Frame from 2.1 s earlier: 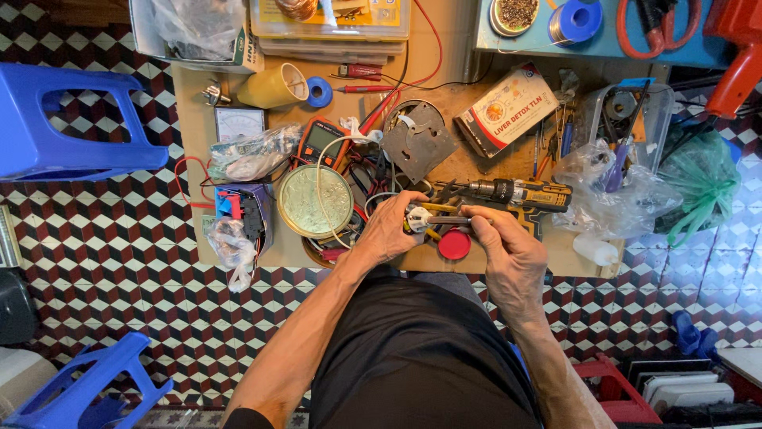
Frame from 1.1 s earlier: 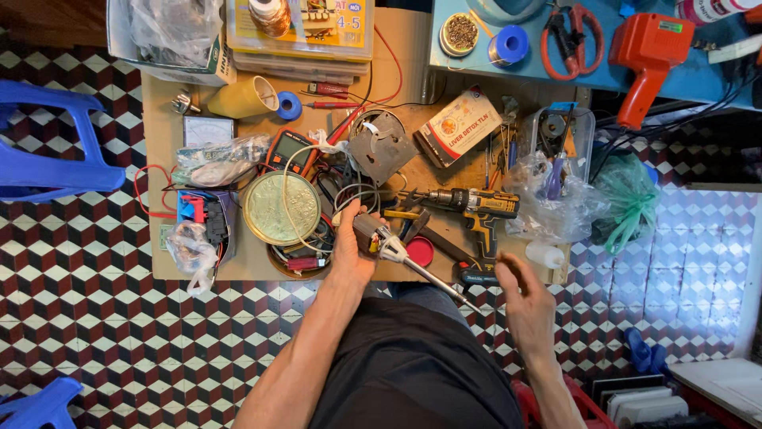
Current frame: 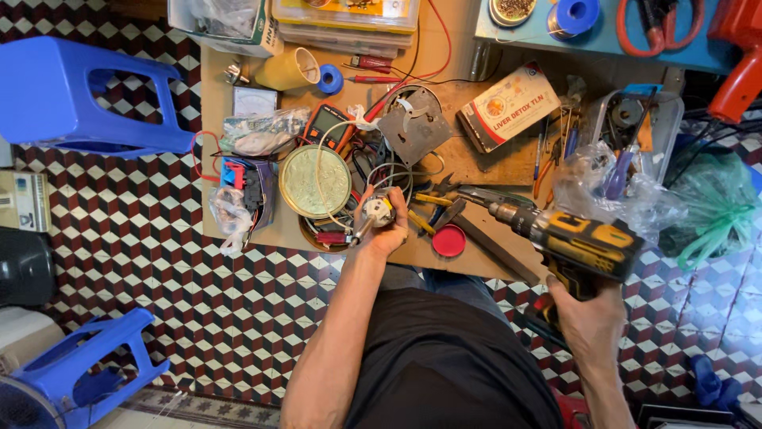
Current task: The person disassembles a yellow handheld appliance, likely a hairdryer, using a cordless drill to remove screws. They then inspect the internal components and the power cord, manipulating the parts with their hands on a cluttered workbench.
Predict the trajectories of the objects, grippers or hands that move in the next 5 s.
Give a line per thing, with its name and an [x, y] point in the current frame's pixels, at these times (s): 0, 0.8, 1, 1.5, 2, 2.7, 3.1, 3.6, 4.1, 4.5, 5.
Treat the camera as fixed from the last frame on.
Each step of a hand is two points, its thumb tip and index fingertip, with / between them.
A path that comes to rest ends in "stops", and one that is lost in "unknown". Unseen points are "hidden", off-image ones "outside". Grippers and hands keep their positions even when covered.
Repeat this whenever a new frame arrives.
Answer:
yellow and black cordless drill: [574, 241] [657, 321] [608, 316] [552, 334] [539, 326] [524, 337] [526, 332] [524, 325] [525, 317] [525, 302] [540, 304]
appliance motor with yellow cap and power cord: [376, 210] [411, 207] [416, 215] [410, 216] [411, 216] [416, 213] [417, 210] [417, 208] [417, 205] stops
metal shaft with white plastic coupling: [367, 223] [467, 246] [466, 265] [445, 266] [448, 266] [450, 260] [449, 258] [450, 257] [449, 252] [444, 246] [444, 245]
left hand: [367, 183]/[390, 186] [401, 181]/[417, 192] [408, 184]/[421, 193] [409, 188]/[420, 202] [410, 188]/[420, 201] [413, 186]/[423, 197] [414, 185]/[420, 197] [415, 183]/[421, 193] [413, 181]/[423, 195] [409, 177]/[419, 194] [409, 173]/[421, 187]
right hand: [553, 282]/[581, 262] [539, 337]/[550, 294] [535, 337]/[543, 292] [533, 337]/[536, 289] [531, 338]/[531, 288] [520, 342]/[518, 286] [513, 334]/[510, 284] [500, 320]/[497, 277] [501, 311]/[496, 273] [505, 309]/[500, 274] [514, 312]/[510, 282]

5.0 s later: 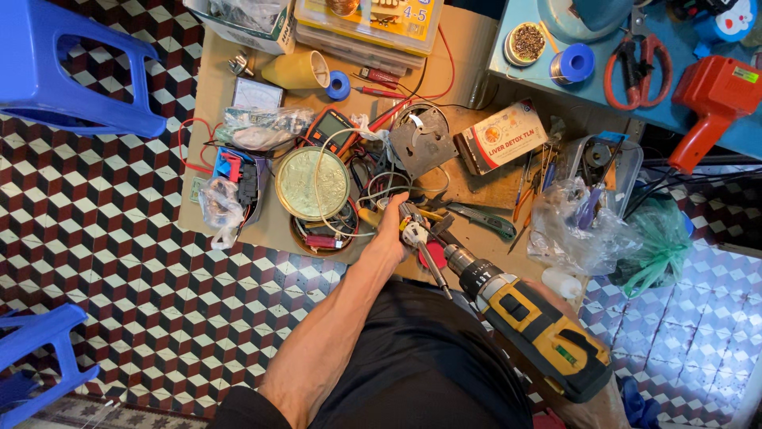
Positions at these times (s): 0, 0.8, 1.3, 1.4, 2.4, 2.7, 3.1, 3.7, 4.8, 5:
yellow and black cordless drill: [533, 323] [503, 296] [514, 334] [509, 350] [487, 336] [476, 337] [475, 339] [465, 343] [487, 351] [486, 350]
appliance motor with yellow cap and power cord: [407, 217] [397, 221] [389, 214] [386, 214] [389, 215] [394, 215] stops
metal shaft with white plastic coupling: [431, 262] [396, 268] [384, 251] [378, 247] [385, 249] [403, 252] [400, 258] [396, 250] stops
left hand: [405, 191]/[414, 206] [394, 195]/[412, 213] [385, 191]/[398, 204] [382, 192]/[396, 204] [384, 193]/[398, 208] [385, 193]/[401, 205] [385, 190]/[401, 207] [384, 192]/[399, 205] [389, 194]/[407, 211] [390, 193]/[407, 208]
right hand: [502, 330]/[500, 302] [486, 326]/[494, 302] [496, 354]/[512, 306] [494, 366]/[507, 313] [480, 359]/[497, 298] [478, 362]/[493, 290] [466, 362]/[490, 289] [460, 365]/[490, 295] [475, 377]/[511, 298] [477, 376]/[512, 299]

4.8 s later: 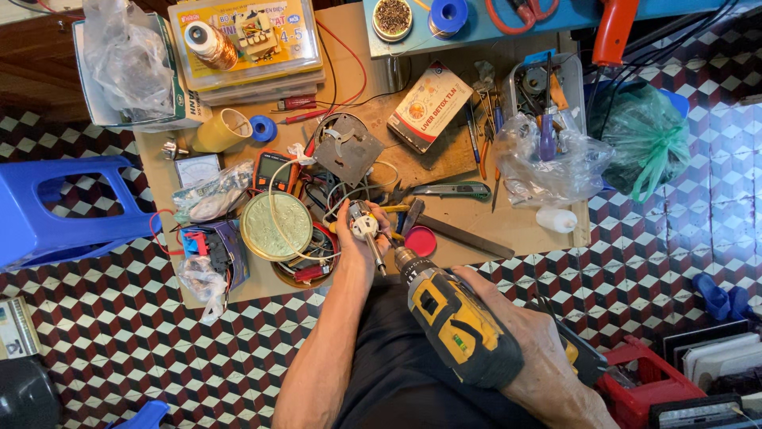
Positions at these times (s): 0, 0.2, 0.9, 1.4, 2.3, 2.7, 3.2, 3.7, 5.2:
yellow and black cordless drill: [455, 319] [462, 316] [449, 292] [446, 299] [451, 301] [452, 302] [447, 300] [477, 263] [449, 158]
metal shaft with white plastic coupling: [373, 244] [372, 246] [372, 267] [379, 258] [369, 276] [370, 279] [370, 279] [371, 279] [393, 273]
left hand: [345, 199]/[368, 208] [345, 197]/[367, 205] [347, 200]/[374, 205] [349, 197]/[365, 208] [344, 202]/[364, 208] [345, 203]/[367, 205] [345, 199]/[362, 204] [346, 199]/[363, 204] [350, 192]/[380, 189]
right hand: [453, 348]/[461, 259] [463, 344]/[470, 257] [452, 317]/[457, 254] [452, 320]/[459, 257] [453, 314]/[464, 257] [452, 314]/[463, 260] [452, 314]/[464, 254] [460, 295]/[463, 267] [402, 167]/[378, 180]

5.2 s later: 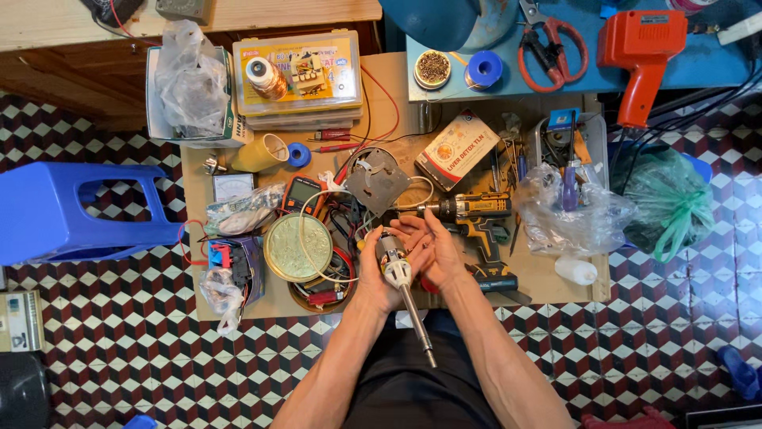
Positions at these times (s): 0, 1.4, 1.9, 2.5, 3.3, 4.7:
appliance motor with yellow cap and power cord: [389, 250] [388, 246] [385, 243] [396, 231] [407, 221] [379, 219]
metal shaft with white plastic coupling: [412, 312] [407, 296] [408, 287] [465, 237] [481, 208] [479, 202]
left hand: [378, 227]/[406, 228] [375, 222]/[394, 234] [369, 223]/[391, 230] [374, 210]/[405, 214] [384, 210]/[392, 208] [355, 214]/[370, 215]
right hand: [430, 208]/[405, 218] [522, 51]/[517, 52] [518, 27]/[515, 18] [422, 256]/[429, 211] [458, 205]/[446, 205] [478, 192]/[461, 199]

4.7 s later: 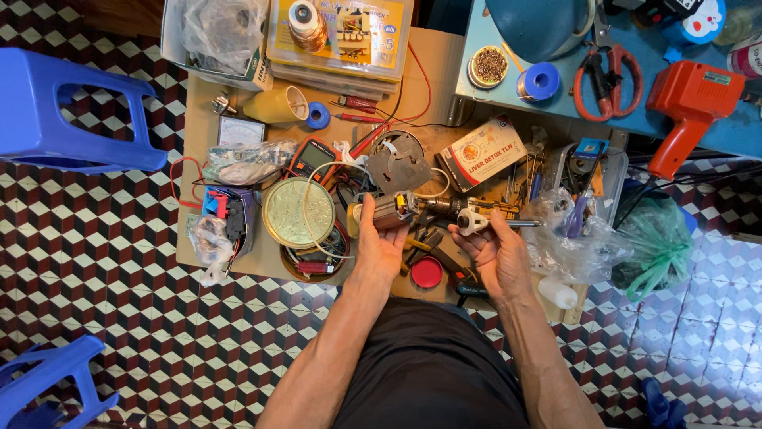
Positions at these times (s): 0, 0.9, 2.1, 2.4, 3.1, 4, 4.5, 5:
appliance motor with yellow cap and power cord: [388, 210] [379, 166] [386, 174] stops
metal shaft with white plastic coupling: [497, 222] [498, 211] [514, 194] [513, 191] [530, 186] [513, 159] [519, 161] [515, 174]
left hand: [366, 200]/[379, 202] [370, 151]/[365, 152] [381, 159]/[362, 165] [372, 162]/[363, 167] [356, 186]/[350, 182] [462, 157]/[467, 139] [471, 166]/[469, 143] [498, 185]/[489, 147]
right hand: [499, 211]/[478, 213] [504, 201]/[480, 203] [514, 183]/[490, 179] [506, 182]/[481, 179] [510, 176]/[488, 173] [594, 167]/[586, 158] [592, 168]/[587, 159] [565, 187]/[559, 180]

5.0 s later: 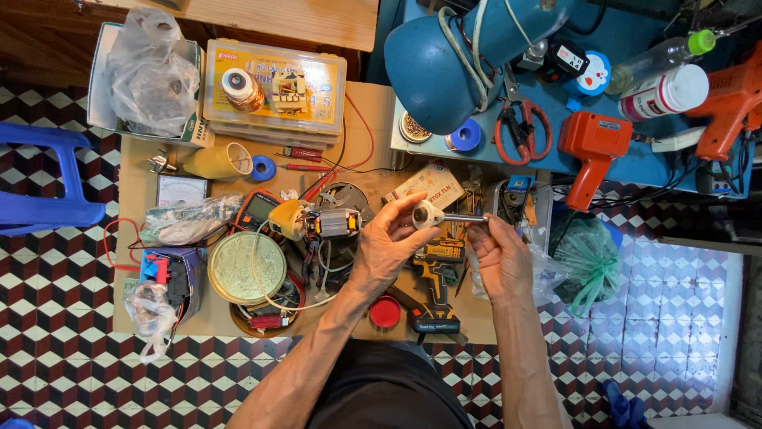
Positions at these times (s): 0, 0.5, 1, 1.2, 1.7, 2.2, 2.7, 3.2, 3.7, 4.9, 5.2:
metal shaft with white plastic coupling: [450, 217] [450, 223] [446, 223] [446, 222] [443, 223] [440, 226] [434, 238] [435, 244] [432, 245] [424, 241] [422, 243]
left hand: [432, 232]/[422, 196] [447, 242]/[436, 204] [444, 239]/[434, 203] [447, 238]/[436, 202] [445, 240]/[433, 205] [415, 244]/[405, 209] [403, 265]/[394, 238] [408, 272]/[398, 247] [403, 274]/[393, 248] [391, 269]/[376, 243] [389, 271]/[373, 243]
right hand: [495, 224]/[490, 217] [482, 227]/[479, 225] [479, 226]/[476, 224] [477, 224]/[471, 222] [472, 227]/[465, 226] [491, 229]/[482, 224] [497, 231]/[488, 223] [487, 230]/[481, 224] [488, 229]/[486, 222] [484, 230]/[478, 223] [482, 232]/[475, 224]

